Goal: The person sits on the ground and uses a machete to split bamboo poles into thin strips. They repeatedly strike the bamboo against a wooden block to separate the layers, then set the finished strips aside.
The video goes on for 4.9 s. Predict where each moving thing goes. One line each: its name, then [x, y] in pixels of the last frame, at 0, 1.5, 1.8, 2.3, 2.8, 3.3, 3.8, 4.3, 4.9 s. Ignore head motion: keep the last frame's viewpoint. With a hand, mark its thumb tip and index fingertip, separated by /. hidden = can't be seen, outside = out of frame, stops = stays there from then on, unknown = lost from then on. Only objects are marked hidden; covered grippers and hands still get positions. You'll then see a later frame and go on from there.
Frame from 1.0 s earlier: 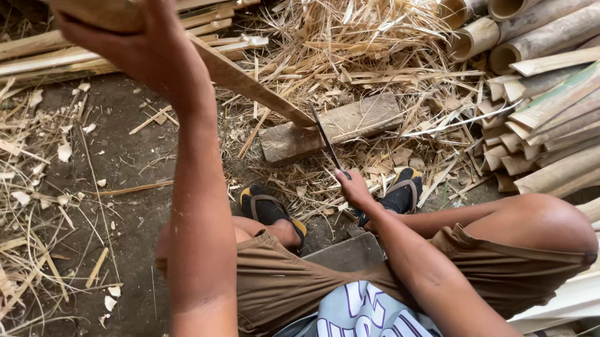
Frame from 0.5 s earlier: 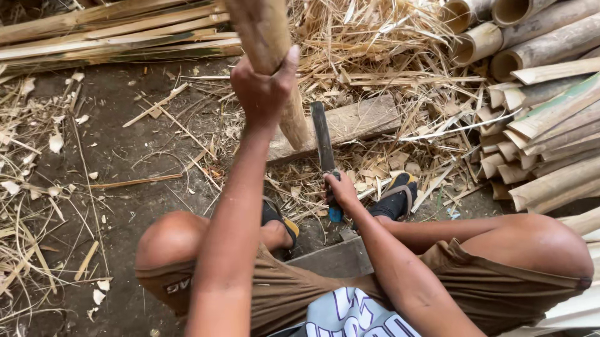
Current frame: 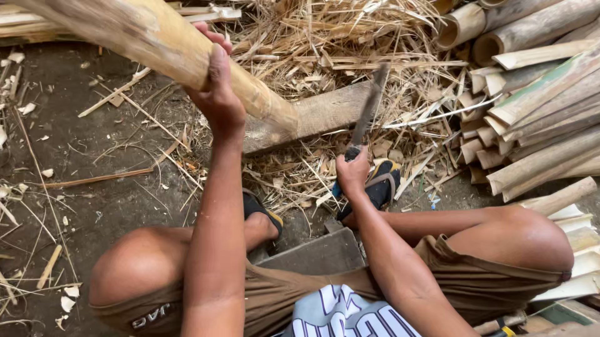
machete with blue-tipped handle: [362, 126] [294, 105] [312, 57] [296, 85] [309, 122] [307, 122] [311, 137] [288, 137] [307, 111]
wide split bamboo slat: [192, 61] [190, 70] [189, 70] [181, 76] [176, 87] [198, 77] [214, 154] [209, 152] [176, 27]
left hand: [221, 54]/[206, 35] [245, 74]/[214, 57] [243, 75]/[214, 57] [236, 76]/[209, 60] [226, 87]/[197, 72] [246, 89]/[220, 67] [227, 144]/[225, 150] [260, 141]/[231, 106] [211, 33]/outside
right hand: [341, 158]/[350, 154] [303, 144]/[303, 138] [303, 107]/[311, 107] [307, 134]/[310, 133] [316, 156]/[320, 155] [308, 150]/[310, 144] [308, 169]/[309, 168] [301, 174]/[304, 170] [306, 154]/[313, 156]

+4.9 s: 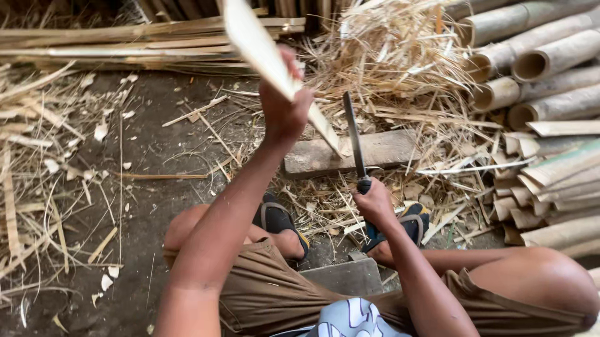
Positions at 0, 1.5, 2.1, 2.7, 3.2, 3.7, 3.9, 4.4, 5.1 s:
machete with blue-tipped handle: [358, 154] [334, 170] [337, 169] [331, 172] [338, 166] [316, 157] [327, 160] [343, 162] [334, 165]
wide split bamboo slat: [281, 80] [254, 97] [248, 99] [258, 95] [262, 92] [255, 102] [256, 96] [247, 95] [236, 89]
left hand: [303, 86]/[292, 55] [253, 91]/[201, 37] [231, 86]/[197, 37] [250, 87]/[207, 36] [263, 92]/[228, 32] [250, 97]/[215, 38] [249, 92]/[211, 38] [234, 86]/[204, 37] [217, 76]/[199, 31]
right hand: [352, 192]/[358, 194] [328, 191]/[333, 180] [335, 195]/[341, 192] [341, 208]/[346, 204] [338, 198]/[343, 196] [322, 190]/[327, 187] [325, 186]/[331, 178] [343, 190]/[345, 188] [340, 192]/[343, 191]

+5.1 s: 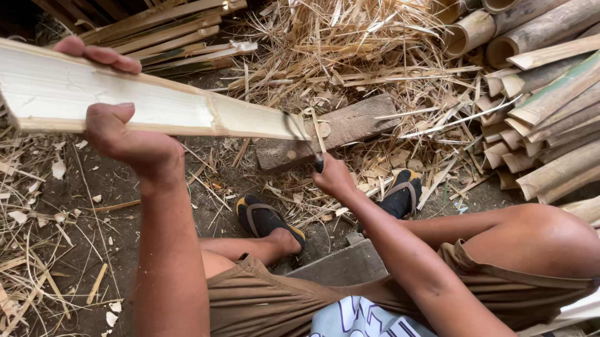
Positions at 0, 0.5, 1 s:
machete with blue-tipped handle: [309, 147] [333, 149] [328, 147]
wide split bamboo slat: [155, 105] [157, 95] [177, 89]
left hand: [122, 96]/[81, 45] [122, 87]/[93, 29] [146, 83]/[149, 28]
right hand: [321, 174]/[324, 171] [341, 175]/[344, 175] [337, 178]/[341, 177]

